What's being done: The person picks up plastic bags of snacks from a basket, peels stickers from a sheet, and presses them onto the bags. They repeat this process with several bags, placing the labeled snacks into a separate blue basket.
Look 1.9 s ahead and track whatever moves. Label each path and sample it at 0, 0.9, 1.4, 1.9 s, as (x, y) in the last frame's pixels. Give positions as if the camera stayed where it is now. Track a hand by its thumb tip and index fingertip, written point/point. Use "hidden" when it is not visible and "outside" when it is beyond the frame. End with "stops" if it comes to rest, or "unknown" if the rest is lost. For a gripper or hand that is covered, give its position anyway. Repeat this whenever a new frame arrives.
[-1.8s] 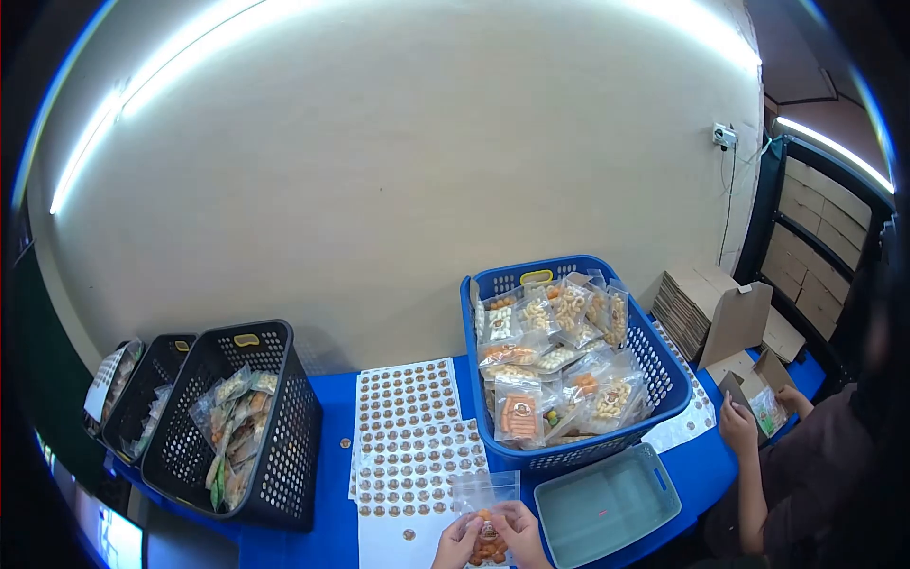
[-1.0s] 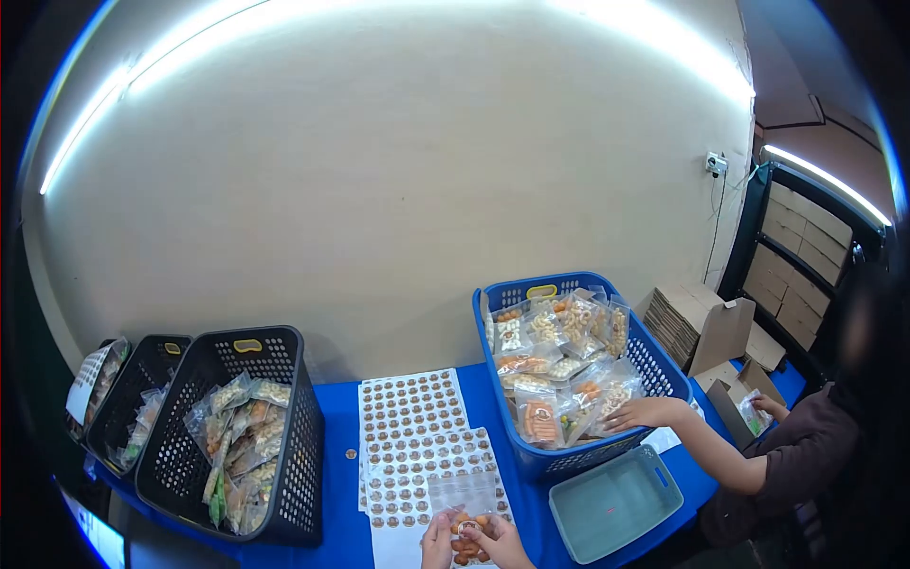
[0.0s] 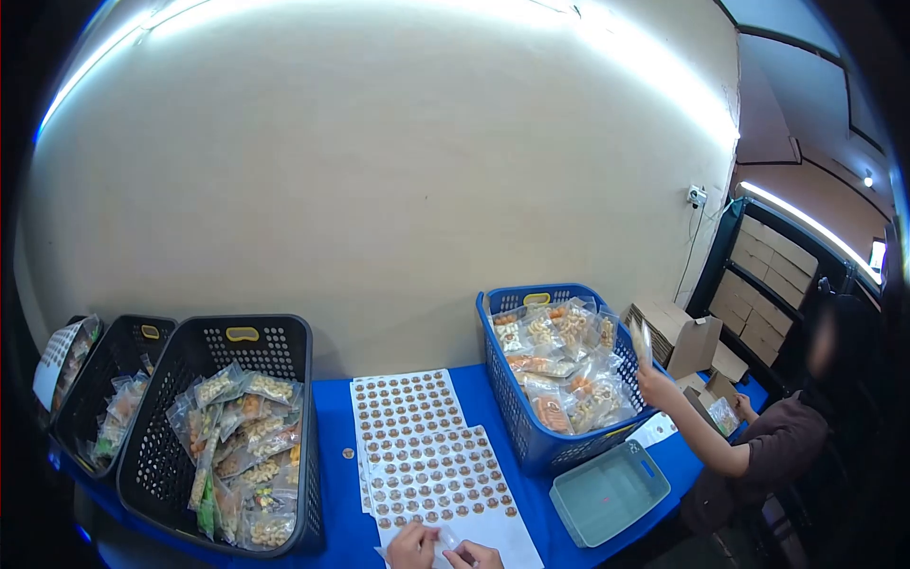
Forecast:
clear bag of reddish-orange snacks: (435, 549) (517, 540) (621, 487) (587, 451)
left hand: (432, 530)/(432, 534) (501, 523)/(502, 523) (608, 475)/(604, 476) (569, 431)/(571, 439)
right hand: (449, 554)/(456, 558) (534, 540)/(534, 536) (626, 476)/(625, 479) (635, 480)/(636, 485)

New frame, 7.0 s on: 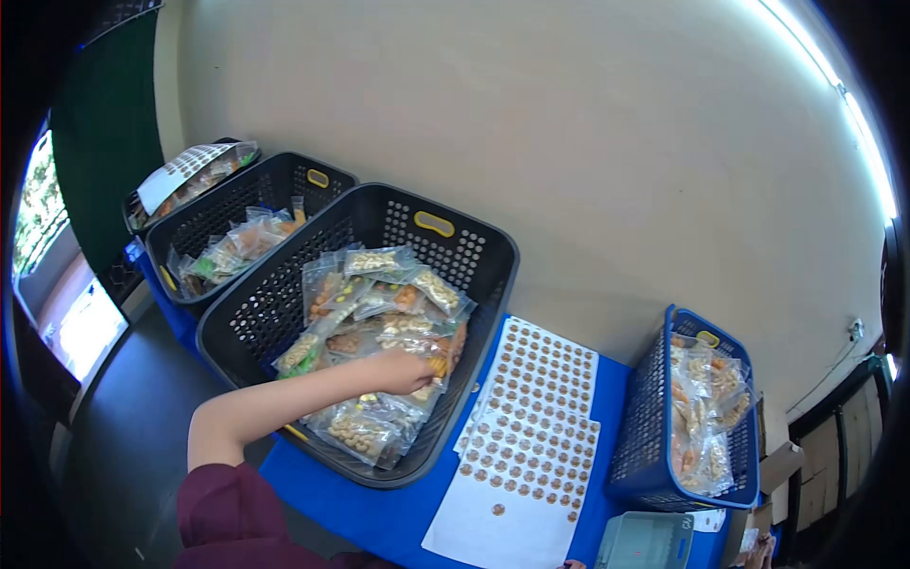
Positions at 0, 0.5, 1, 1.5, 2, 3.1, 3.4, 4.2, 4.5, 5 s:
clear bag of pale puffed sticks: (364, 431) (364, 431) (511, 344) (528, 533) (485, 527) (419, 430) (424, 439) (434, 439) (422, 438) (432, 443)
left hand: (417, 384)/(417, 380) (402, 420)/(408, 403) (435, 309)/(430, 297) (506, 511)/(516, 490) (478, 531)/(480, 507) (389, 411)/(393, 388) (393, 419)/(399, 396) (403, 423)/(406, 403) (396, 426)/(396, 400) (404, 430)/(407, 407)
right hand: outside/(569, 564) outside (520, 526)/(519, 524) (531, 551)/(501, 535) (486, 550)/(473, 539) (566, 516)/(575, 513) (565, 517)/(575, 513) (566, 517)/(574, 516) (572, 515)/(573, 516) (569, 517)/(565, 516)

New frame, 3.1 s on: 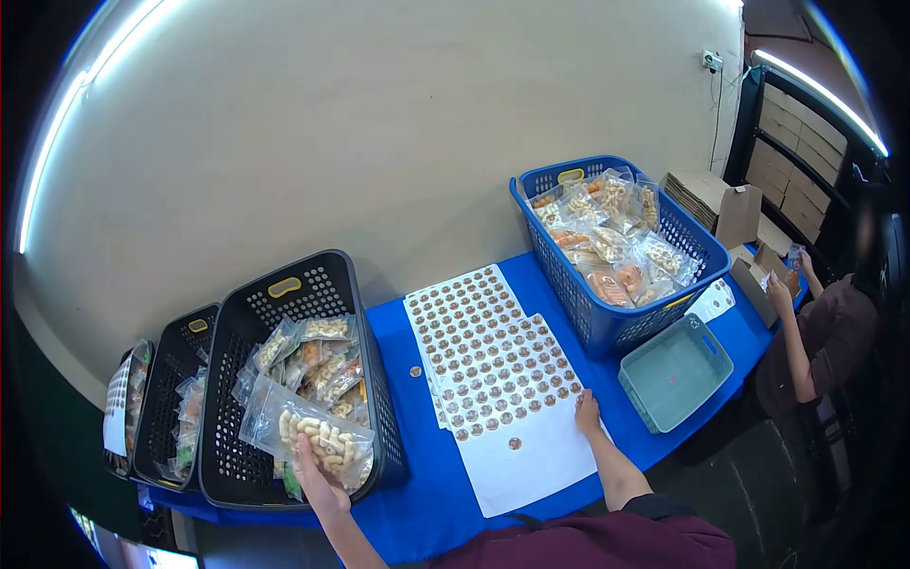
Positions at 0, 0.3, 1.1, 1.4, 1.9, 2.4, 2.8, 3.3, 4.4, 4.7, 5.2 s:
clear bag of pale puffed sticks: (313, 437) (314, 440) (322, 435) (317, 440) (322, 439) (418, 446) (420, 453) (417, 456) (420, 454) (423, 455) (459, 463)
round brown sticker: (582, 397) (582, 397) (581, 399) (580, 398) (563, 411) (458, 455) (443, 460) (444, 461) (440, 459) (443, 463) (471, 466)
left hand: (301, 439)/(300, 423) (304, 442)/(305, 425) (313, 440)/(313, 426) (314, 446)/(310, 429) (319, 444)/(318, 428) (449, 458)/(445, 434) (441, 463)/(448, 451) (454, 470)/(449, 453) (433, 457)/(435, 444) (441, 456)/(435, 442) (471, 474)/(467, 455)
right hand: (578, 404)/(583, 396) (578, 405)/(582, 395) (578, 404)/(583, 398) (580, 399)/(582, 399) (568, 406)/(564, 407) (470, 447)/(469, 421) (456, 457)/(461, 435) (452, 461)/(463, 438) (451, 478)/(444, 452) (453, 477)/(447, 450) (480, 458)/(469, 465)

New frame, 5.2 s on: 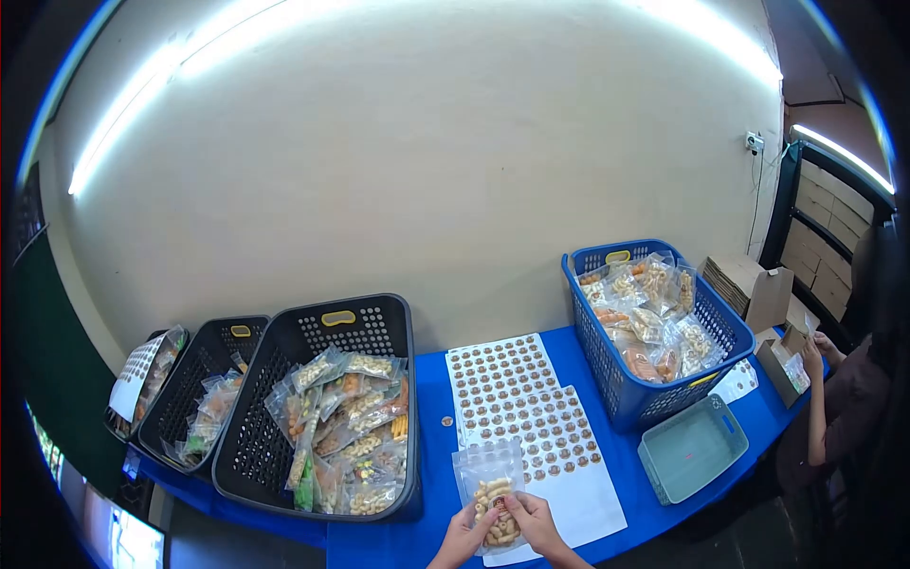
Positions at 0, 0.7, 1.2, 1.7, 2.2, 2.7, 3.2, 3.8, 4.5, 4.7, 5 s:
clear bag of pale puffed sticks: (492, 495) (516, 507) (571, 478) (619, 467) (621, 466) (621, 469) (640, 462) (628, 449) (626, 466) (618, 470) (602, 463)
round brown sticker: (498, 504) (531, 512) (608, 469) (662, 449) (664, 452) (670, 456) (690, 446) (678, 437) hidden hidden hidden
left hand: (495, 511)/(493, 496) (528, 516)/(531, 503) (601, 473)/(599, 467) (658, 449)/(654, 442) (666, 457)/(653, 445) (674, 464)/(661, 455) (694, 451)/(682, 444) (676, 430)/(668, 432) (669, 429)/(666, 432) (663, 425)/(661, 427) (639, 419)/(639, 423)
right hand: (507, 498)/(495, 504) (538, 504)/(526, 501) (614, 475)/(605, 463) (663, 449)/(655, 444) (668, 446)/(658, 444) (671, 453)/(661, 451) (690, 443)/(680, 447) (676, 442)/(668, 435) (685, 428)/(683, 421) (673, 432)/(675, 432) (673, 440)/(676, 439)

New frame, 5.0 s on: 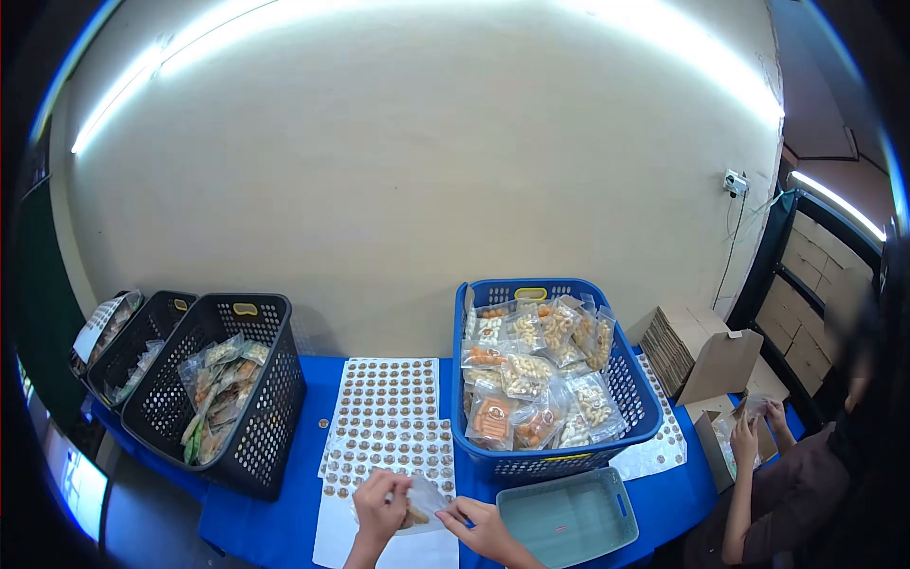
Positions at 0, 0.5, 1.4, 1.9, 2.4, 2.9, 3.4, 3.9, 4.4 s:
clear bag of pale puffed sticks: (419, 508) (429, 541) (438, 527) (457, 514) (454, 400) (540, 424) stops
left hand: (399, 479)/(399, 483) (441, 509)/(447, 513) (447, 510)/(442, 511) (473, 499)/(468, 503) (443, 406)/(451, 402) (449, 472)/(451, 456) (360, 473)/(367, 470) (228, 447)/(237, 445) (178, 437)/(184, 430)
right hand: (441, 518)/(453, 519) (442, 548)/(443, 535) (457, 527)/(468, 529) (496, 549)/(504, 552) outside outside outside outside outside

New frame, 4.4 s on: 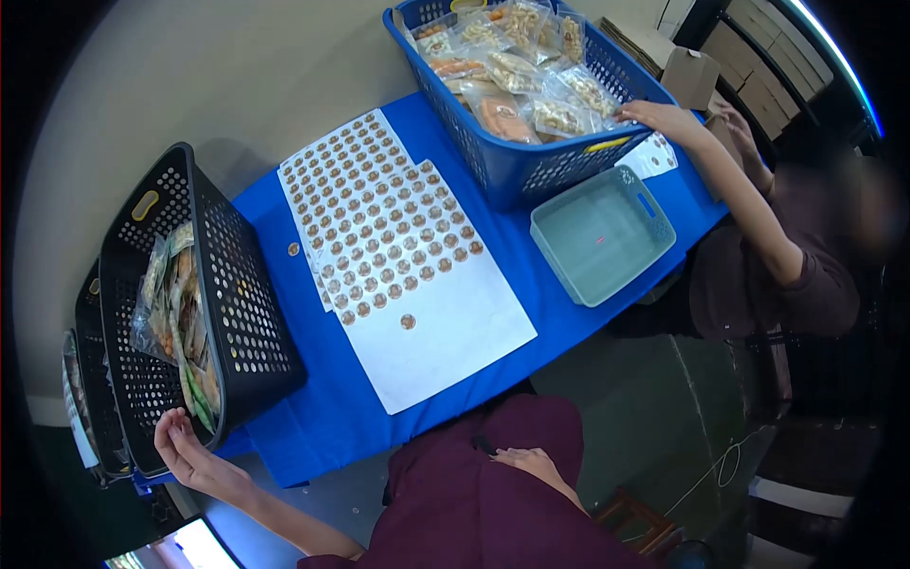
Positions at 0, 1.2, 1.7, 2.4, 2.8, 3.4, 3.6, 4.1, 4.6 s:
clear bag of orange balls: hidden hidden hidden (170, 362) (407, 360) (459, 334) (461, 325) (447, 320) (414, 323)
left hand: (169, 433)/(166, 414) (195, 338)/(193, 332) (205, 358)/(201, 354) (112, 385)/(110, 378) (359, 357)/(358, 352) (393, 315)/(400, 301) (449, 321)/(453, 311) (464, 335)/(461, 327) (423, 329)/(429, 322)
right hand: (503, 470)/(492, 457) (447, 443)/(449, 438) (473, 421)/(475, 403) (464, 389)/(465, 383) (473, 379)/(459, 348) (489, 354)/(478, 351) (486, 339)/(484, 346) (481, 325)/(482, 342) (479, 268)/(477, 245)

